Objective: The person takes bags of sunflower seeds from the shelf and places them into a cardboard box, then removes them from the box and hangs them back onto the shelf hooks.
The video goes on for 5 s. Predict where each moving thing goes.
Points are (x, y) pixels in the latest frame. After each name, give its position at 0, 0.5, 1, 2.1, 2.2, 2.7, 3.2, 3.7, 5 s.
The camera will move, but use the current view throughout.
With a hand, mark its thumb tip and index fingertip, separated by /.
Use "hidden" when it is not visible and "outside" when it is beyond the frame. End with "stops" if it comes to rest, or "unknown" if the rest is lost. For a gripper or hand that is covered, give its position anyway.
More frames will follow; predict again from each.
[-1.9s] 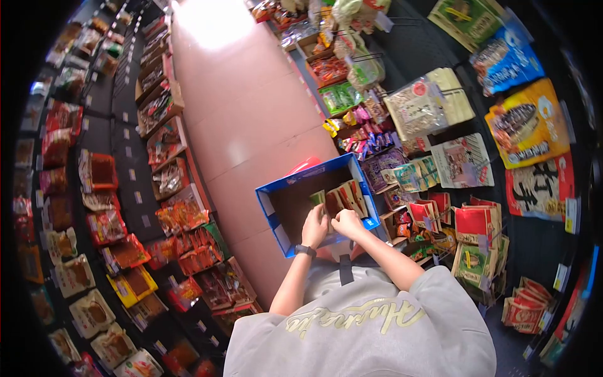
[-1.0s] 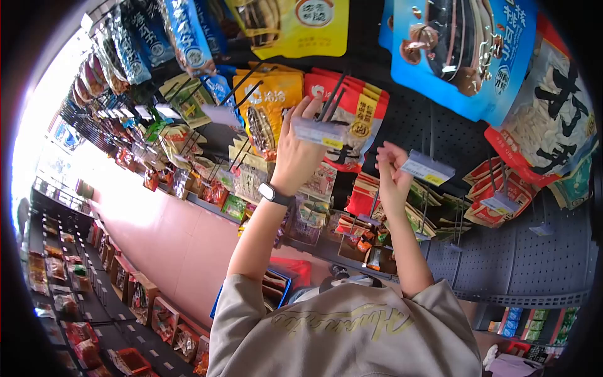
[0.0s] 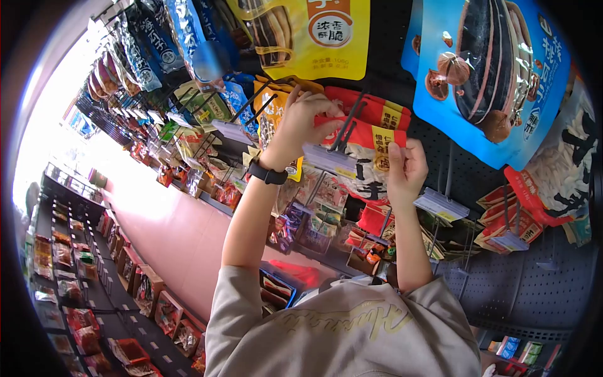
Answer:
red and white sunflower seed bag: (361, 160) (339, 196) (279, 258) (263, 303) stops
red and white sunflower seed bag: (369, 115) (369, 115) (369, 115) (369, 115) (369, 115) (369, 115) (369, 115) (369, 115) (346, 186)
left hand: (338, 125)/(337, 117) (308, 162)/(309, 146) (243, 262)/(245, 259) (263, 310)/(265, 308) (262, 310)/(265, 307) (245, 290)/(234, 286) (321, 206)/(314, 189) (355, 168)/(332, 151) (353, 221)/(329, 194)
right hand: (391, 145)/(392, 147) (377, 169)/(377, 168) (282, 254)/(281, 253) (264, 313)/(269, 313) (268, 313)/(272, 312) (265, 288)/(266, 290) (377, 199)/(386, 189) (390, 155)/(397, 151) (387, 175)/(379, 177)

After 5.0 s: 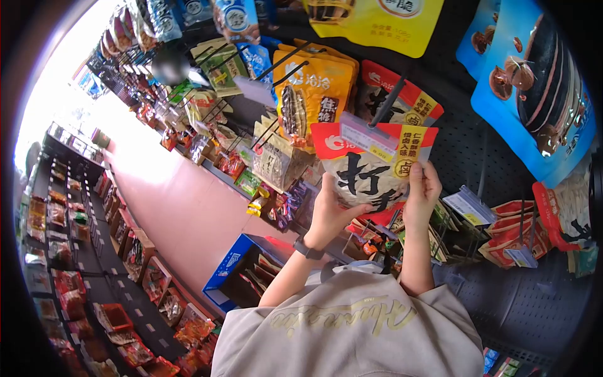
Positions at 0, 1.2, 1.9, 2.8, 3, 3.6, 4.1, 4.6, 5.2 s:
red and white sunflower seed bag: (369, 170) (218, 292) (242, 286) stops
red and white sunflower seed bag: (394, 106) (394, 106) (394, 106) (394, 106) (394, 106) (387, 118) (383, 137) (371, 164) (317, 193)
left hand: (369, 208)/(347, 176) (222, 305)/(206, 296) (243, 290)/(237, 288) (222, 266)/(213, 260) (235, 230)/(228, 220) (370, 140)/(371, 143) (373, 157)/(379, 164) (355, 194)/(360, 199) (300, 225)/(308, 225)
right hand: (416, 165)/(406, 166) (223, 292)/(223, 289) (256, 302)/(259, 301) (249, 261)/(247, 261) (286, 235)/(282, 230) (412, 143)/(425, 132) (414, 150)/(414, 148) (402, 181)/(402, 176) (337, 214)/(339, 204)

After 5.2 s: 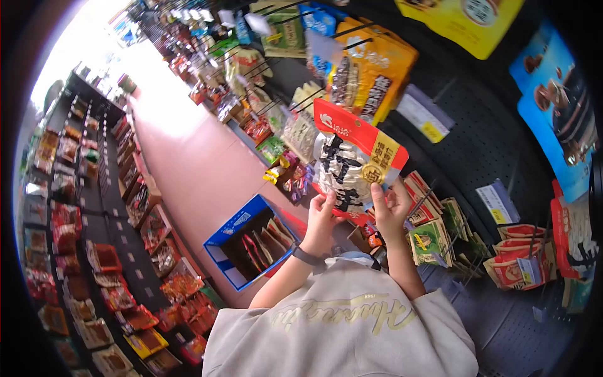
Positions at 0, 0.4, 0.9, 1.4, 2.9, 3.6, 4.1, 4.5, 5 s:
red and white sunflower seed bag: (352, 164) (252, 215) (235, 253) (238, 253) hidden hidden hidden (227, 258) (227, 258)
orange sunflower seed bag: (366, 77) (366, 77) (366, 77) (366, 77) (366, 77) (365, 81) (344, 96) (325, 107) (242, 203)
left hand: (329, 191)/(334, 194) (245, 234)/(243, 228) (230, 258)/(219, 254) (239, 254)/(239, 253) (301, 168)/(300, 157) (336, 112)/(322, 104) (314, 131)/(303, 116) (302, 148)/(289, 133) (244, 211)/(225, 209)
right hand: (373, 186)/(376, 177) (272, 228)/(267, 219) (237, 254)/(237, 248) (243, 268)/(245, 261) (380, 136)/(388, 131) (379, 100)/(381, 99) (361, 115)/(363, 116) (345, 128)/(346, 128) (261, 197)/(256, 190)

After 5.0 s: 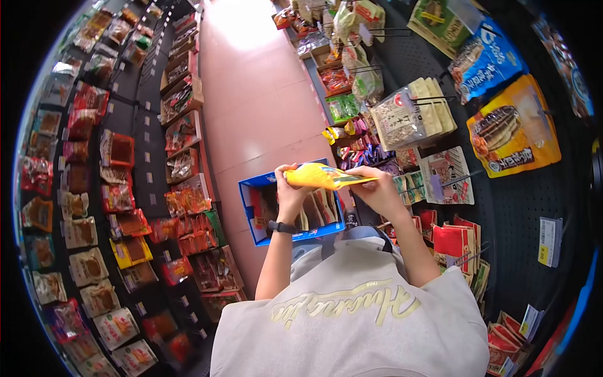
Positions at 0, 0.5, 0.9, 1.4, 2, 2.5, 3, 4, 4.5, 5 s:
orange sunflower seed bag: (322, 176) (300, 181) (304, 184) (305, 182) hidden hidden hidden hidden hidden hidden
orange sunflower seed bag: (512, 130) (512, 130) (512, 130) (512, 130) (512, 130) (504, 136) (480, 144) (312, 175) (303, 186) (308, 183)
left hand: (315, 181)/(293, 168) (293, 188)/(286, 182) (292, 187)/(292, 186) (296, 188)/(295, 185) (370, 131)/(371, 118) (493, 130)/(490, 112) (475, 124)/(472, 125) (286, 177)/(286, 173) (281, 192)/(282, 189) (296, 193)/(296, 191)
right hand: (351, 183)/(349, 172) (319, 175)/(317, 171) (325, 182)/(326, 183) (322, 186)/(321, 185) (437, 168)/(450, 170) (529, 171)/(531, 171) (523, 184)/(522, 183) (339, 174)/(338, 168) (324, 181)/(323, 179) (324, 188)/(323, 186)

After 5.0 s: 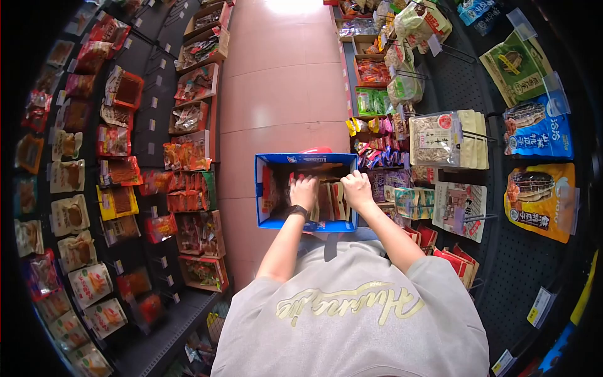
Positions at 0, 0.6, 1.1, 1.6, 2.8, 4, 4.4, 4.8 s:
orange sunflower seed bag: (540, 200) (540, 200) (540, 200) (532, 195) (490, 184) (326, 170) (325, 172) (326, 165)
left hand: (316, 183)/(316, 180) (342, 160)/(349, 150) (513, 197)/(525, 184) (532, 206)/(539, 175) (479, 205)/(478, 152) (312, 174)/(304, 170) (311, 176)/(303, 172) (312, 170)/(304, 160)
right hand: (347, 186)/(346, 184) (398, 188)/(399, 183) (526, 239)/(536, 250) (542, 234)/(542, 236) (507, 225)/(508, 220) (351, 171)/(349, 168) (351, 171)/(349, 169) (350, 158)/(348, 153)

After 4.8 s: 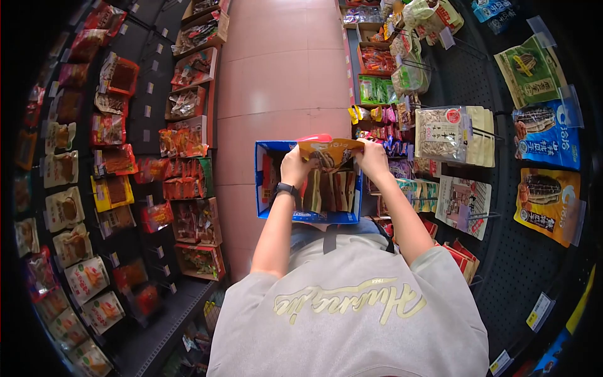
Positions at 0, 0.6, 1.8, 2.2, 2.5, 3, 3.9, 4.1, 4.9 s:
orange sunflower seed bag: (547, 204) (547, 204) (547, 204) (547, 204) (547, 204) (547, 202) (531, 209) (528, 212) (445, 163)
left hand: (316, 159)/(308, 149) (315, 159)/(308, 148) (322, 154)/(325, 153) (323, 153)/(321, 136) (420, 152)/(432, 145) (537, 205)/(544, 172) (522, 226)/(530, 182) (522, 235)/(529, 191) (417, 196)/(403, 155)
right hand: (356, 149)/(354, 143) (354, 156)/(354, 154) (359, 157)/(357, 150) (385, 167)/(390, 153) (465, 206)/(472, 209) (542, 224)/(541, 220) (533, 249)/(529, 241) (528, 252)/(525, 245) (451, 204)/(448, 197)

